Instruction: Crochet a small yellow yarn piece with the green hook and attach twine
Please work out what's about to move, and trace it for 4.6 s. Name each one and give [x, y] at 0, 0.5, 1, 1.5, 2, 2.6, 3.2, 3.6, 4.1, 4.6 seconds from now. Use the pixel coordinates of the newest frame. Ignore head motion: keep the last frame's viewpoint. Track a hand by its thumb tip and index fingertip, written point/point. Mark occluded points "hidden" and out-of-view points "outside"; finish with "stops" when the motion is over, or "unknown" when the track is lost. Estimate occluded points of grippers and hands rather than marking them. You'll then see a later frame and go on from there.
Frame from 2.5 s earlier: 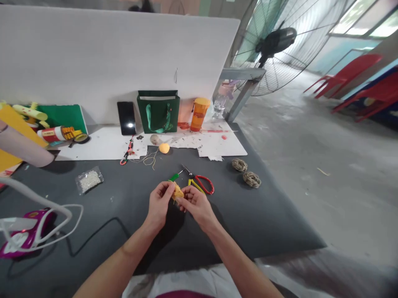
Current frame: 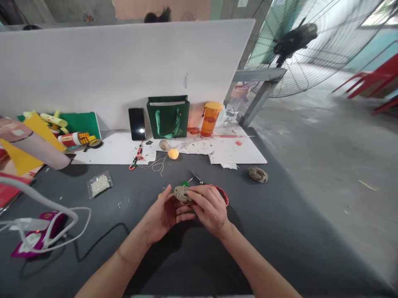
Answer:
coiled twine flower: [183, 194] [183, 188] [186, 190] [163, 198] [166, 192] [160, 183] [170, 185] [170, 185] [170, 188] [166, 184]
red and yellow handled scissors: [215, 190] [215, 190] [215, 190] [215, 190] [215, 190] [215, 190] [205, 194] [190, 197] [190, 202] [183, 204]
small yellow crochet piece: [165, 201] [165, 201] [165, 201] [72, 265] [104, 250] [172, 189] [178, 184] stops
left hand: [172, 186]/[187, 193] [184, 198]/[179, 179] [183, 194]/[183, 190] [175, 194]/[179, 186] [176, 190]/[178, 185] [162, 183]/[167, 180] [168, 186]/[177, 184] [168, 186]/[175, 184] [168, 188]/[172, 184] [164, 186]/[169, 179]
right hand: [194, 200]/[184, 195] [188, 192]/[189, 187] [192, 188]/[188, 185] [80, 260]/[70, 273] [108, 246]/[108, 248] [179, 192]/[177, 188] [213, 197]/[207, 187] [198, 199]/[190, 188] [198, 206]/[190, 201] [190, 209]/[183, 202]

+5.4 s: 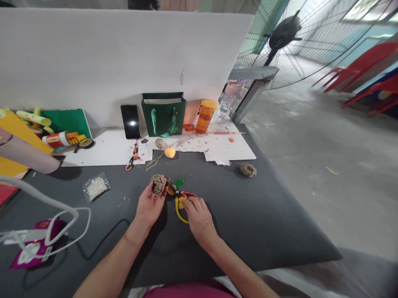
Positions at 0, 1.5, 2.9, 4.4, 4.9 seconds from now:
coiled twine flower: [157, 184] [158, 185] [153, 185] [170, 188] [165, 185]
left hand: [154, 183]/[157, 176] [160, 184]/[159, 175] [153, 181]/[157, 171] [164, 185]/[169, 179] [162, 183]/[164, 178]
right hand: [188, 207]/[180, 201] [167, 186]/[166, 178] unknown

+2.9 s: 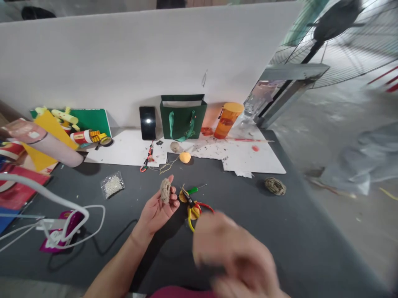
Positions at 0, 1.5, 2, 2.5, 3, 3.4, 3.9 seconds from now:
coiled twine flower: [165, 191] [183, 197] [178, 194] [161, 196] stops
left hand: [167, 188]/[170, 176] [178, 194]/[183, 188] [176, 192]/[177, 185] [158, 191]/[157, 183] [157, 192]/[159, 187] [154, 196]/[157, 184] [157, 206]/[159, 189]

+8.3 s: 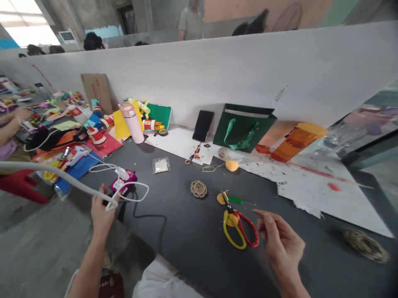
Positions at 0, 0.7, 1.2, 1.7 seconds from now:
clear bag of white beads: [161, 166] [161, 166] [167, 164] [186, 165]
right hand: [263, 214]/[253, 213] [265, 209]/[253, 209] [257, 209]/[245, 210] [259, 206]/[250, 204]

